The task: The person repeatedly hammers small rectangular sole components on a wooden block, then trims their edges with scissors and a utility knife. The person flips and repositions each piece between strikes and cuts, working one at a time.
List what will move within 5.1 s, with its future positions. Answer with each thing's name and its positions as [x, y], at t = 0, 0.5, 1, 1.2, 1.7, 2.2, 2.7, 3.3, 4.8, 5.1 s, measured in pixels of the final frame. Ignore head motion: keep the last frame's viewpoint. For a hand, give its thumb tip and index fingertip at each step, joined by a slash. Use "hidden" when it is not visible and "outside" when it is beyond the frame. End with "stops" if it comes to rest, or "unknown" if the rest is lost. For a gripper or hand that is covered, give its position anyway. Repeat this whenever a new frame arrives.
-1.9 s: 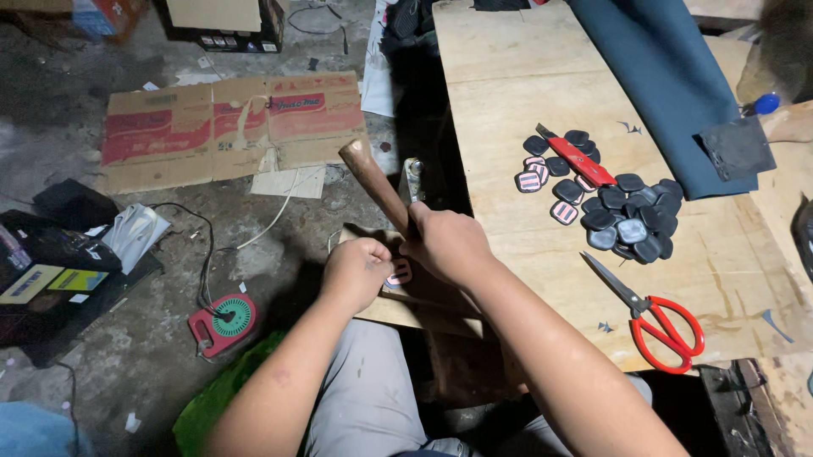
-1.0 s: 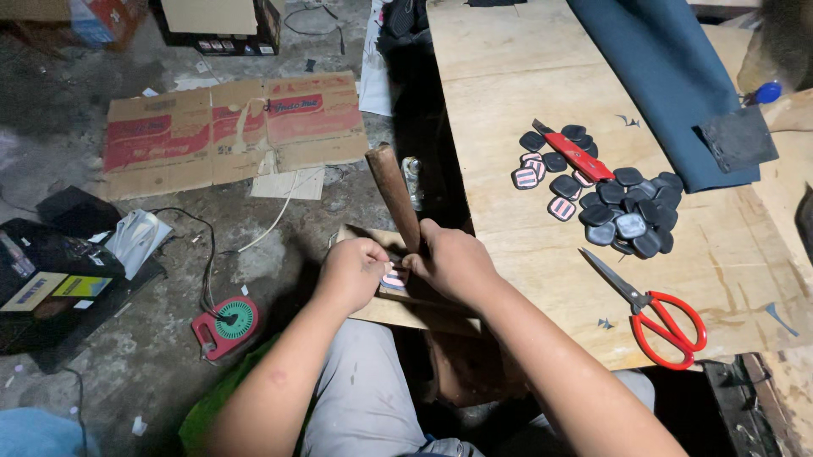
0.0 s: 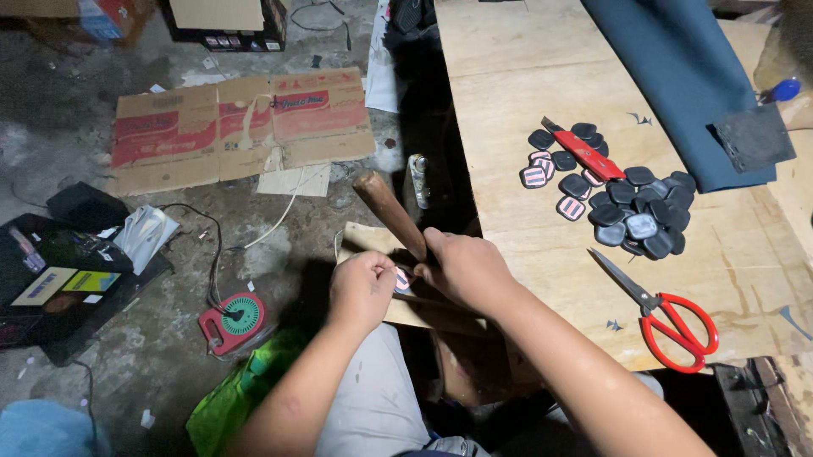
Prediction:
wooden-handled hammer: [403, 228] [411, 230] [411, 220] [409, 231] [419, 230] [410, 224] [413, 232] [416, 222] [414, 226] [416, 216]

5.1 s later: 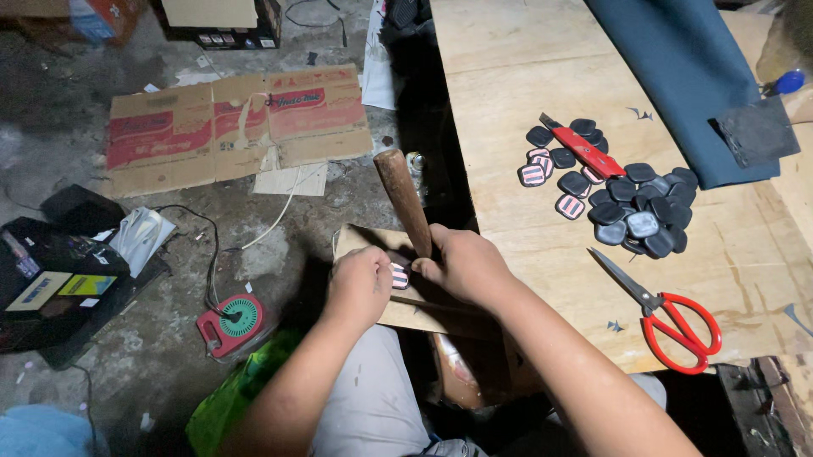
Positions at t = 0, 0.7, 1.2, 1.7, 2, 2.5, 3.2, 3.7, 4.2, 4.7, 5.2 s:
wooden-handled hammer: [410, 216] [405, 225] [410, 227] [412, 218] [418, 224] [429, 228] [417, 218] [411, 214] [417, 220] [411, 226] [411, 231]

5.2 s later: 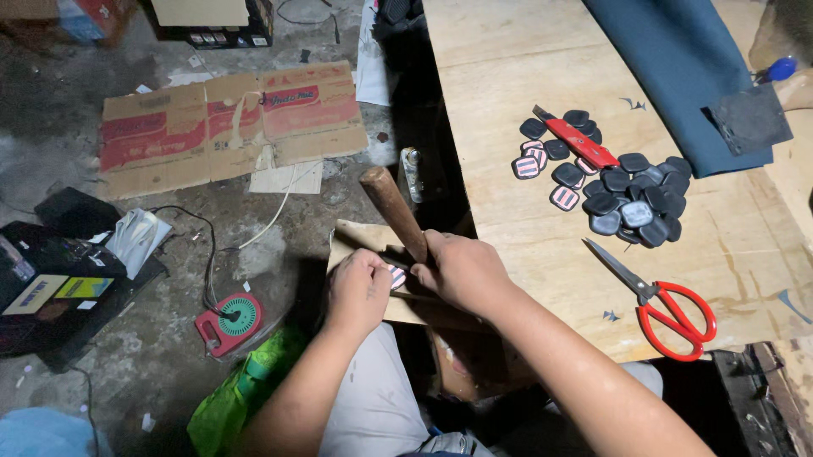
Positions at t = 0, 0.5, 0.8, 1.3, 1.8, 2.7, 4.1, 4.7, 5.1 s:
wooden-handled hammer: [404, 225] [407, 222] [392, 222] [379, 229] [583, 284] [494, 300] [480, 312] [486, 308] [477, 316]
black sole piece with pink stripes: [395, 277] [391, 275] [392, 276] [390, 277] [399, 281] [447, 301] [441, 303] stops
left hand: [382, 267]/[379, 269] [387, 278]/[384, 267] [390, 280]/[384, 271] [389, 279]/[385, 274] [393, 284]/[385, 272] [447, 302]/[443, 310] [446, 306]/[443, 305] stops
right hand: [417, 271]/[427, 252] [413, 271]/[424, 248] [417, 268]/[428, 247] [412, 270]/[415, 247] [519, 288]/[523, 264] [484, 321]/[486, 296] [479, 326]/[482, 295] [483, 326]/[484, 299] [476, 330]/[477, 305]

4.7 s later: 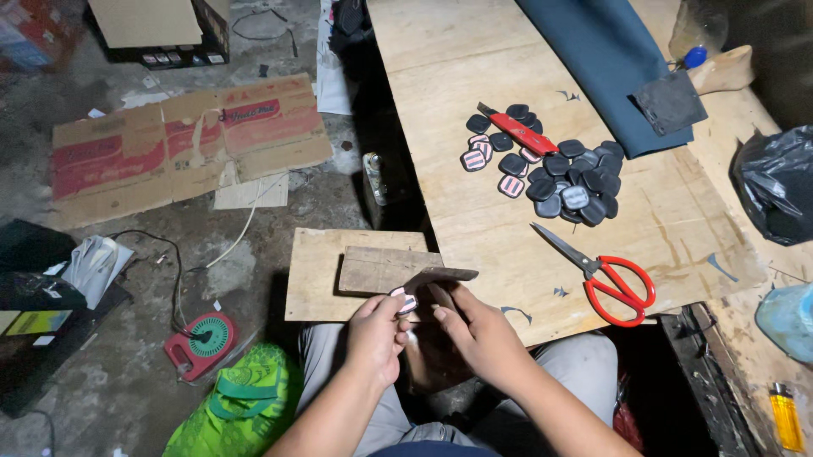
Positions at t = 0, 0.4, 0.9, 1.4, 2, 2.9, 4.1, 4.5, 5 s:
wooden-handled hammer: [443, 294] [435, 302] [468, 290] [438, 298] [430, 297] [467, 308] [430, 291] [483, 308] [519, 347]
black sole piece with pink stripes: [404, 301] [402, 296] [404, 294] [398, 291] [403, 296] [403, 283] [404, 280] [410, 279] [449, 332]
left hand: [403, 295]/[403, 296] [405, 301]/[405, 298] [410, 301]/[407, 299] [408, 300]/[409, 298] [406, 294]/[407, 297] [407, 304]/[399, 267] [409, 297]/[379, 247] [415, 303]/[401, 263] [451, 331]/[455, 327]
right hand: [441, 311]/[441, 286] [434, 316]/[434, 292] [451, 308]/[453, 270] [446, 322]/[447, 293] [432, 318]/[430, 288] [460, 328]/[465, 289] [426, 313]/[424, 284] [457, 317]/[465, 302] [508, 338]/[499, 328]

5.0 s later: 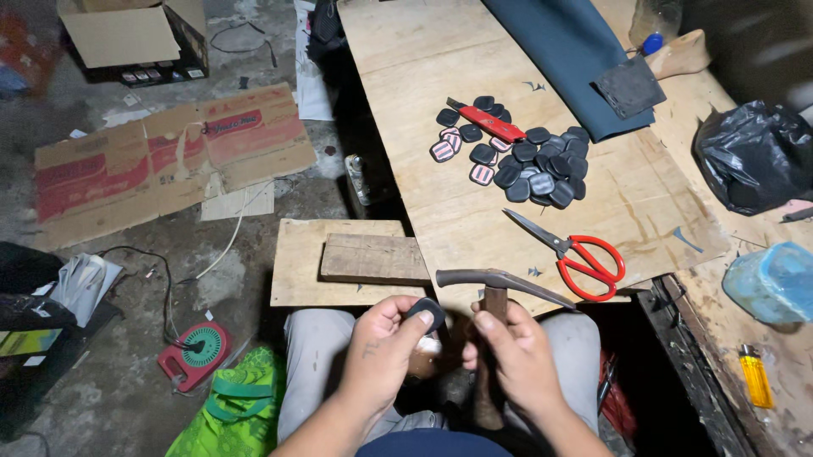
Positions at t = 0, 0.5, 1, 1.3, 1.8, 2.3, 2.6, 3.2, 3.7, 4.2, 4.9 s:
wooden-handled hammer: [493, 324] [526, 334] [505, 276] [511, 269] [643, 213] [660, 231] stops
black sole piece with pink stripes: [426, 315] [438, 346] [439, 342] [418, 333] [411, 317] [433, 212] [395, 219] [367, 247] [378, 248] [446, 261] [457, 267]
red-handled scissors: [570, 253] [570, 253] [570, 253] [570, 253] [570, 253] [571, 259] [578, 247] [682, 209] [685, 219] stops
left hand: [428, 314]/[432, 310] [448, 345]/[448, 351] [442, 341]/[447, 331] [417, 328]/[420, 321] [415, 317]/[413, 305] [427, 226]/[430, 208] [382, 231]/[383, 220] [365, 253]/[364, 245] [381, 258]/[381, 248] [442, 278]/[446, 266] [450, 282]/[452, 270]
right hand: [484, 318]/[476, 310] [519, 324]/[503, 331] [499, 302]/[506, 267] [494, 289]/[502, 256] [620, 222]/[642, 205] [583, 276]/[600, 255] [597, 273]/[610, 257] [665, 228]/[686, 221] [492, 333]/[489, 296] [487, 318]/[491, 296] [648, 284]/[651, 276]

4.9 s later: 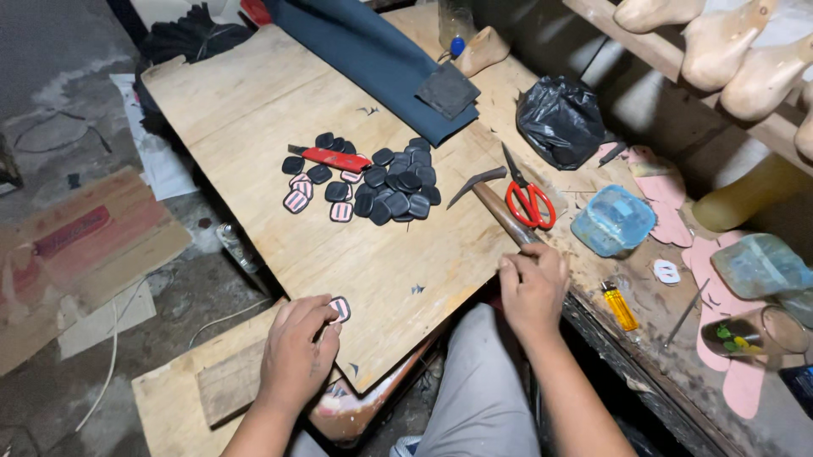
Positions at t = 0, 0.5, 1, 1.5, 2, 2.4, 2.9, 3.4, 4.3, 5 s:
black sole piece with pink stripes: [338, 310] [338, 313] [339, 317] [318, 301] [315, 297] [360, 296] stops
dark square cutting mat: [447, 91] [447, 91] [441, 97] [360, 293] stops
red utility knife: [332, 159] [332, 159] [332, 159] [328, 157] [400, 190] [457, 253] [436, 297] [427, 311] [430, 319] [427, 326]
left hand: [336, 328]/[333, 315] [337, 331]/[330, 314] [338, 334]/[331, 312] [322, 317]/[305, 307] [320, 312]/[303, 304] [360, 314]/[347, 300] [363, 316]/[351, 294] stops
right hand: [508, 259]/[507, 252] [459, 119]/[488, 94] [465, 108]/[464, 97] [357, 188]/[356, 166] [440, 187]/[436, 190] [459, 247]/[467, 236] [400, 291]/[400, 275] [387, 302]/[388, 284] [389, 310]/[388, 296] [388, 317]/[388, 301]

